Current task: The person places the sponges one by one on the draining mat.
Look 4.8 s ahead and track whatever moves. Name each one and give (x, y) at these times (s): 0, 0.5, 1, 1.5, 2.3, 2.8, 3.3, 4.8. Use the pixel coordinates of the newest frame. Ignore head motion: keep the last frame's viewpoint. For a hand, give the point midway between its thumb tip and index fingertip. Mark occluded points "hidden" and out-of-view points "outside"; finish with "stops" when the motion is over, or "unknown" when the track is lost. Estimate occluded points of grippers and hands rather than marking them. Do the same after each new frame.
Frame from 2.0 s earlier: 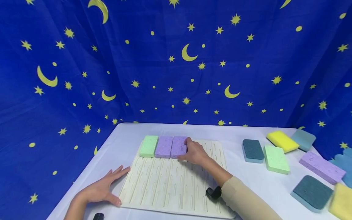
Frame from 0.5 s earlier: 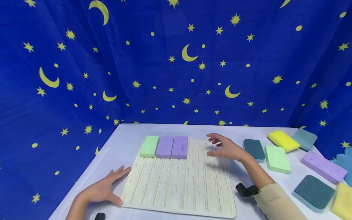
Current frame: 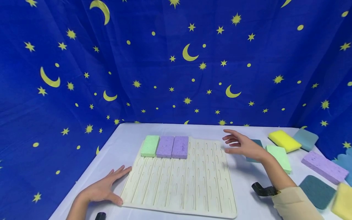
dark teal scouring sponge: (255, 149) (255, 149) (254, 150) (254, 150) (247, 150) (240, 148) (231, 148) (207, 147)
right hand: (222, 141) (240, 139) (248, 148) (248, 150) (241, 149) (235, 147) (225, 147) (201, 146)

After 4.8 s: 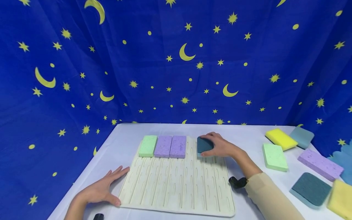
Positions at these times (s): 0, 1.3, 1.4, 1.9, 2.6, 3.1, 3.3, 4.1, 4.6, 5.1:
dark teal scouring sponge: (205, 147) (194, 146) stops
right hand: (199, 146) (188, 146) (188, 146) (193, 142) (206, 140) (216, 139) (222, 139) (244, 144) (260, 149) (266, 157)

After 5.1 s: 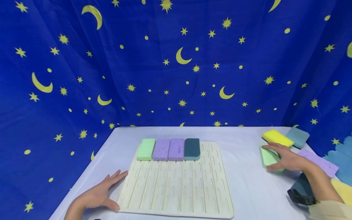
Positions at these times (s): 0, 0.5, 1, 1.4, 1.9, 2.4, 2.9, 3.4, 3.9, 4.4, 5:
light green sponge: (271, 158) (272, 158) (271, 159) (270, 157) (266, 156) (257, 153) (248, 151) (239, 151) (232, 151) (225, 149) (219, 148)
right hand: (263, 157) (262, 157) (262, 158) (262, 156) (258, 153) (251, 151) (242, 149) (233, 149) (225, 149) (219, 148) (212, 148)

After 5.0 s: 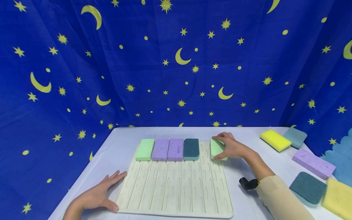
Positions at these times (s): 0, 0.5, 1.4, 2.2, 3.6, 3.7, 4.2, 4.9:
light green sponge: (218, 149) (214, 149) (208, 149) stops
right hand: (211, 148) (206, 149) (201, 150) (207, 144) (261, 129) (265, 129) (274, 137) (270, 140)

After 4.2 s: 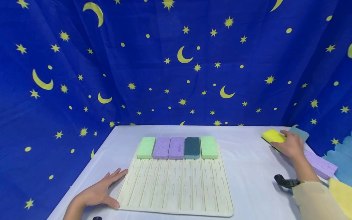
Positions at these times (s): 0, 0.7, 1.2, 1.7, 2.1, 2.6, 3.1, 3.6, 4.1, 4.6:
bright yellow scouring sponge: (276, 139) (271, 140) (269, 140) (262, 141) (258, 143) (256, 144) (255, 145) (251, 145) (248, 144) (245, 143)
right hand: (276, 137) (271, 139) (269, 140) (263, 143) (259, 145) (253, 145) (253, 145) (251, 144) (248, 143) (244, 143)

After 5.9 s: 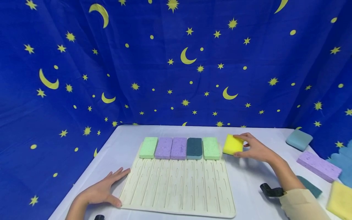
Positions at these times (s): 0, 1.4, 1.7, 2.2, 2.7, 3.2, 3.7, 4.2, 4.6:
bright yellow scouring sponge: (233, 145) (217, 147) (213, 148) (208, 149) (201, 152) (195, 155) (188, 158) (179, 161) (170, 163)
right hand: (232, 145) (215, 147) (211, 148) (206, 149) (200, 154) (194, 156) (187, 158) (178, 160) (168, 163)

